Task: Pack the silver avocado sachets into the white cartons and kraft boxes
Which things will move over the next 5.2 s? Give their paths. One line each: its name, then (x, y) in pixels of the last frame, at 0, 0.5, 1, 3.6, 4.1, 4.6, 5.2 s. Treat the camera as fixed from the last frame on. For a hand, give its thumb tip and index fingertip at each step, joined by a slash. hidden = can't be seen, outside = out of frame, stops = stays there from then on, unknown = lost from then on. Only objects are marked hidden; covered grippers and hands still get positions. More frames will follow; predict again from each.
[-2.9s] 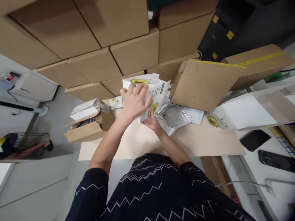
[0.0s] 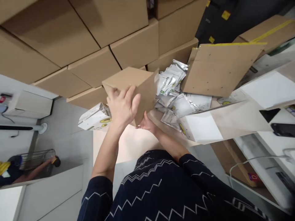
open brown kraft box: (131, 95) (127, 52) (142, 123) (163, 122) stops
white avocado carton: (94, 118) (94, 118) (94, 118) (113, 56) (84, 106) (106, 139) (105, 139)
left hand: (139, 97)/(136, 87) (160, 33)/(155, 23) (122, 142)/(125, 142) (146, 73)/(140, 73) (71, 140)/(73, 130) unknown
right hand: (145, 111)/(134, 118) (138, 90)/(124, 100) (158, 133)/(158, 129) unknown

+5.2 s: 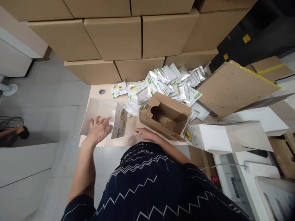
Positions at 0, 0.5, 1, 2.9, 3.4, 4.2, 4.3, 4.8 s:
open brown kraft box: (165, 117) (165, 117) (165, 117) hidden (164, 126) stops
white avocado carton: (106, 118) (107, 123) (109, 122) (107, 127) stops
small greenish sachet: hidden hidden hidden hidden hidden (131, 94) (129, 91) (118, 130)
left hand: (108, 126)/(111, 118) (106, 152)/(112, 147) (118, 144)/(117, 137) (117, 139)/(115, 139) (118, 138)/(117, 138) (120, 137)/(118, 138) (120, 137)/(119, 138) (125, 138)/(122, 136)
right hand: (137, 135)/(134, 132) (131, 132)/(128, 128) unknown

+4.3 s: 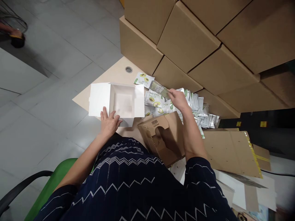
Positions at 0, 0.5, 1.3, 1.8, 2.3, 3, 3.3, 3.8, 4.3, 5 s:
small greenish sachet: (159, 89) (126, 114) hidden hidden hidden hidden hidden hidden hidden hidden
silver avocado sachet: hidden hidden hidden (154, 100) (160, 85) (121, 107) (123, 113) (128, 118) (131, 124) (131, 124)
left hand: (121, 120)/(119, 120) (124, 124)/(123, 120) (124, 122)/(126, 120) (124, 122)/(126, 122) (124, 122)/(126, 122) (124, 121)/(124, 120) (125, 121)/(124, 121) (125, 120)/(124, 114) (124, 120)/(126, 117) (125, 120)/(126, 120)
right hand: (168, 94)/(166, 95) (129, 111)/(127, 110) (136, 110)/(137, 112) (151, 107)/(151, 96) (164, 80)/(166, 81) (119, 102)/(119, 103) (117, 109)/(118, 108) (126, 116)/(126, 119) (139, 102)/(140, 105) (152, 77)/(152, 78)

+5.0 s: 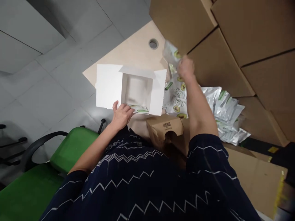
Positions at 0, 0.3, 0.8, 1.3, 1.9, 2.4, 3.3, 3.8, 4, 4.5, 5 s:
silver avocado sachet: (172, 55) (207, 38) (134, 120) (136, 121) (138, 115) (141, 116) stops
silver avocado sachet: hidden (181, 105) (181, 105) (181, 105) (181, 105) (181, 105) (178, 91) (227, 86) (176, 110) (138, 112) (136, 109)
left hand: (134, 112)/(134, 112) (133, 116)/(134, 116) (136, 123)/(136, 122) stops
right hand: (183, 61)/(181, 62) (235, 46)/(226, 43) (139, 117)/(138, 116) (130, 117)/(129, 120) (140, 118)/(138, 117) (167, 93)/(168, 91) (180, 92)/(180, 88) (234, 98)/(218, 84) (194, 117)/(187, 103) (147, 109)/(140, 107) (139, 113)/(135, 111)

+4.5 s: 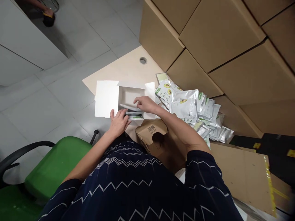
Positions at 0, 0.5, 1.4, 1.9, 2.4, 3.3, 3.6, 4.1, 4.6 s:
silver avocado sachet: hidden hidden (162, 108) (162, 109) (169, 104) (130, 103) (127, 107) (130, 110) (132, 109)
right hand: (138, 106)/(133, 104) (132, 111)/(128, 110) (162, 111)/(166, 108) (162, 111)/(162, 108) (170, 99)/(169, 96) (136, 103)/(135, 99) (136, 111)/(130, 110) (131, 112)/(132, 115) (160, 105)/(162, 103)

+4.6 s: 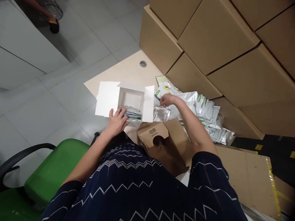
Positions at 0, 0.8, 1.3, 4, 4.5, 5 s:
open brown kraft box: (164, 145) (164, 145) (164, 145) (149, 54) (150, 57) (150, 57)
silver avocado sachet: (161, 114) (165, 101) (130, 108) (132, 119) stops
silver avocado sachet: hidden hidden hidden (151, 97) (151, 97) (161, 106)
left hand: (128, 121)/(127, 120) (128, 121)/(127, 121) (128, 122)/(127, 120) (125, 131)/(124, 132) stops
right hand: (160, 107)/(162, 105) (175, 101)/(172, 101) (131, 108)/(129, 107) (158, 73)/(161, 74) unknown

